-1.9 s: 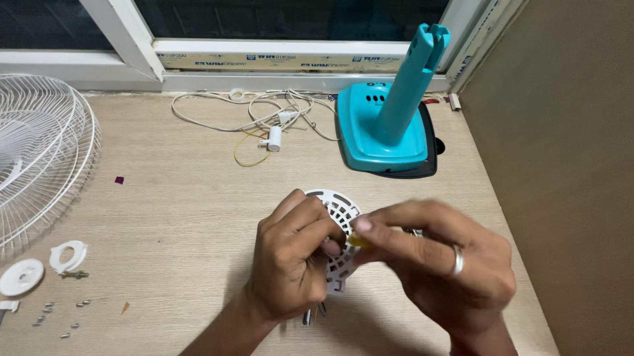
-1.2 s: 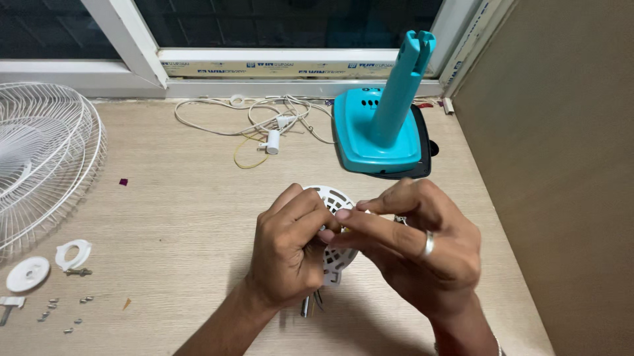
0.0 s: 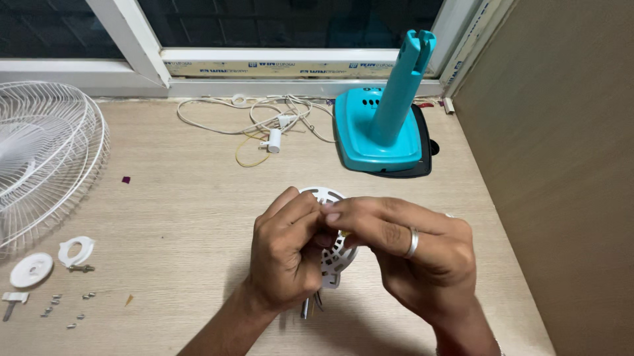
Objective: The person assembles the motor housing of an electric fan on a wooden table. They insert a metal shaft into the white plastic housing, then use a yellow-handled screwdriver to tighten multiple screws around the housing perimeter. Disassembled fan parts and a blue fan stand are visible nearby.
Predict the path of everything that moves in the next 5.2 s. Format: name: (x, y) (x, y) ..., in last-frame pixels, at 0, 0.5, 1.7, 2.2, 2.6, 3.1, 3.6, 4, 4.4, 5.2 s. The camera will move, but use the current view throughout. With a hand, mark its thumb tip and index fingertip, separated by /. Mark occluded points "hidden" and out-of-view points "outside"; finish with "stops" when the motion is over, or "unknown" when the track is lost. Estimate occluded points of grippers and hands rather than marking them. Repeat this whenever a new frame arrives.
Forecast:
white plastic fan motor housing with metal shaft: (329, 240) (325, 237) (335, 248) (332, 248) (335, 250) (332, 241) (336, 234) (334, 226) stops
yellow-handled screwdriver: (346, 233) (356, 215) (365, 222) (344, 232) (347, 233) (366, 214) (425, 197) (417, 196) (416, 196) (411, 194)
left hand: (314, 237)/(322, 240) (309, 237)/(316, 239) (319, 246)/(330, 246) (313, 243)/(330, 235) (311, 245)/(328, 247) (309, 234)/(323, 231) (312, 231)/(330, 232) (342, 212)/(345, 207) (343, 214)/(343, 203) (312, 219)/(335, 220)
right hand: (350, 224)/(331, 212) (331, 226)/(353, 184) (342, 226)/(357, 197) (337, 233)/(338, 211) (349, 226)/(341, 207) (361, 220)/(366, 194) (431, 185)/(461, 145) (422, 187)/(446, 149) (423, 187)/(441, 155) (415, 189)/(436, 156)

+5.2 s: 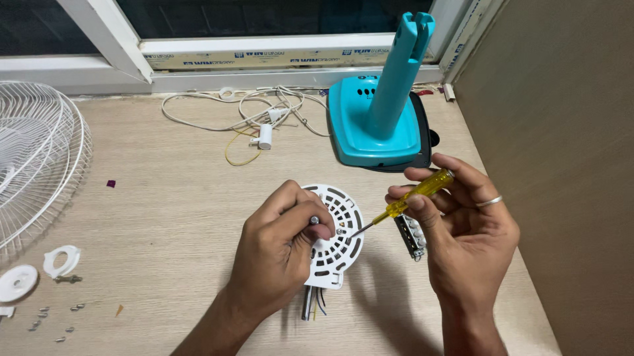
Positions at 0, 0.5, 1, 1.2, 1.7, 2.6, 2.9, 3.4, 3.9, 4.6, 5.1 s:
white plastic fan motor housing with metal shaft: (328, 236) (326, 238) (326, 239) (325, 239) (324, 242) (326, 243) (326, 243) (325, 245) (326, 247) stops
yellow-handled screwdriver: (409, 199) (405, 201) (392, 204) (386, 206) (352, 236) (358, 234) (356, 233) (353, 229) (347, 230) (359, 226) (348, 238)
left hand: (304, 227)/(328, 228) (298, 230)/(323, 229) (297, 232)/(321, 229) (298, 233)/(319, 231) (304, 231)/(326, 229) (305, 233)/(327, 231) (308, 231)/(326, 231) (308, 236)/(327, 233) (302, 240)/(326, 233) stops
right hand: (414, 194)/(435, 157) (407, 197)/(431, 159) (390, 204)/(420, 161) (378, 213)/(411, 164) (345, 239)/(359, 211) (343, 241)/(357, 202) (359, 229)/(363, 206) (330, 243)/(346, 202) (339, 238)/(349, 203) (339, 242)/(352, 193) (340, 244)/(344, 210)

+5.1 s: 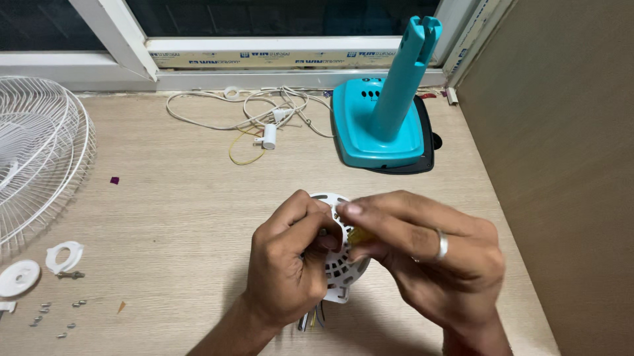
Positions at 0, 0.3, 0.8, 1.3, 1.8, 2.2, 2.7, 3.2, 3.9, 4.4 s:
white plastic fan motor housing with metal shaft: (335, 249) (336, 249) (340, 252) (337, 249) (335, 245) (337, 242) (336, 241) (310, 230) (180, 260) (58, 286)
yellow-handled screwdriver: (359, 236) (366, 228) (358, 228) (370, 231) (411, 212) (422, 213) (426, 237) (382, 246) (268, 227) outside
small metal screw: hidden hidden hidden hidden (349, 241) (352, 237) (353, 237) (317, 242) hidden hidden
left hand: (312, 242)/(335, 236) (316, 242)/(334, 236) (319, 254)/(339, 236) (318, 238)/(337, 239) (316, 230)/(330, 238) (325, 222)/(336, 232) (314, 229)/(337, 228) (306, 208)/(310, 205) (166, 231)/(165, 227) (23, 233)/(24, 229)
right hand: (349, 242)/(356, 208) (346, 236)/(357, 201) (334, 243)/(355, 190) (352, 241)/(367, 202) (397, 212)/(429, 168) (412, 208)/(437, 171) (423, 198)/(418, 168) (366, 253)/(359, 220) (229, 280)/(255, 188) outside

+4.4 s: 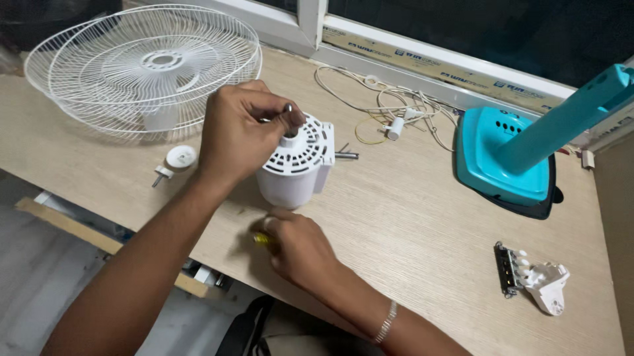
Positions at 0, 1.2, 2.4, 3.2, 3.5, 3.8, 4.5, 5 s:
white plastic fan motor housing with metal shaft: (295, 161) (348, 158) (477, 218) (479, 214) (495, 205) (495, 206) (498, 208) (496, 213)
yellow-handled screwdriver: (263, 239) (328, 232) (525, 228) (528, 228) (557, 233) (561, 236) (556, 235) (557, 246)
small metal screw: hidden hidden hidden hidden (520, 206) (515, 213) (513, 212) (508, 225)
left hand: (296, 114)/(299, 111) (353, 110)/(353, 99) (509, 211)/(504, 203) (504, 202)/(498, 205) (500, 198)/(496, 203) (500, 201)/(497, 207) (501, 203)/(500, 209) (494, 210)/(501, 214)
right hand: (276, 247)/(255, 232) (324, 238)/(325, 219) (514, 212)/(505, 210) (511, 209)/(511, 209) (526, 211)/(534, 207) (525, 221)/(524, 209) (518, 221)/(518, 207) (522, 239)/(519, 223)

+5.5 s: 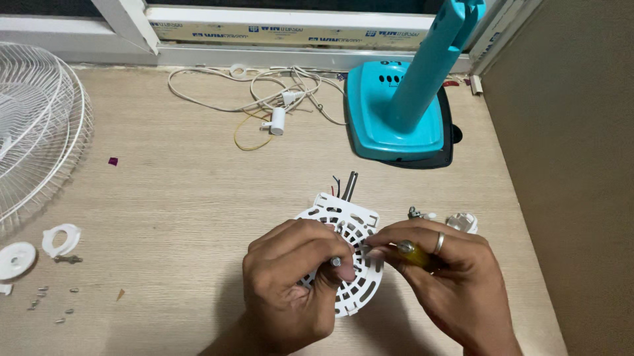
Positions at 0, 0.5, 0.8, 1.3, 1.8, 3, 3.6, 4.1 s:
white plastic fan motor housing with metal shaft: (340, 256) (340, 258) (342, 257) (345, 254) (347, 253) (351, 254) (349, 243) (339, 227)
yellow-handled screwdriver: (414, 255) (412, 257) (399, 265) (378, 268) (385, 266) (400, 266) (464, 249) (402, 251)
left hand: (334, 256)/(344, 265) (330, 261)/(345, 269) (334, 259)/(348, 265) (346, 262)/(353, 261) (357, 253)/(357, 255) (358, 256)/(359, 255) (336, 244)/(350, 239) (335, 227)/(343, 223)
right hand: (384, 257)/(374, 242) (382, 259)/(372, 241) (381, 271)/(370, 254) (401, 273)/(379, 255) (407, 270)/(381, 254) (382, 280)/(378, 260) (467, 245)/(467, 224) (411, 252)/(408, 222)

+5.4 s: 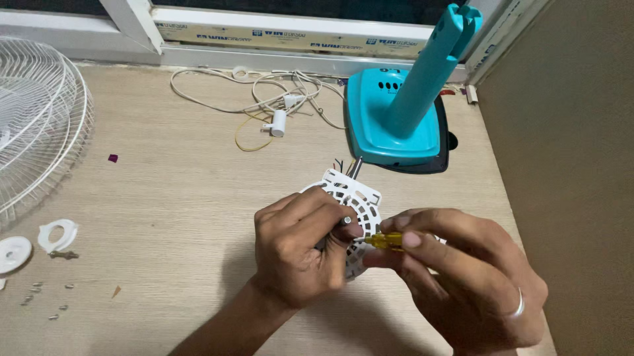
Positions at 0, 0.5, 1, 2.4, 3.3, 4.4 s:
yellow-handled screwdriver: (387, 240) (377, 251) (385, 258) (382, 240) (375, 243) (370, 243)
left hand: (341, 223)/(349, 221) (336, 221)/(349, 221) (340, 220)/(349, 219) (349, 222)/(350, 219) (340, 225)/(349, 221) (329, 235)/(342, 222)
right hand: (373, 255)/(411, 229) (361, 276)/(376, 254) (373, 278)/(375, 257) (363, 252)/(403, 225) (378, 243)/(403, 239) (385, 240)/(383, 225)

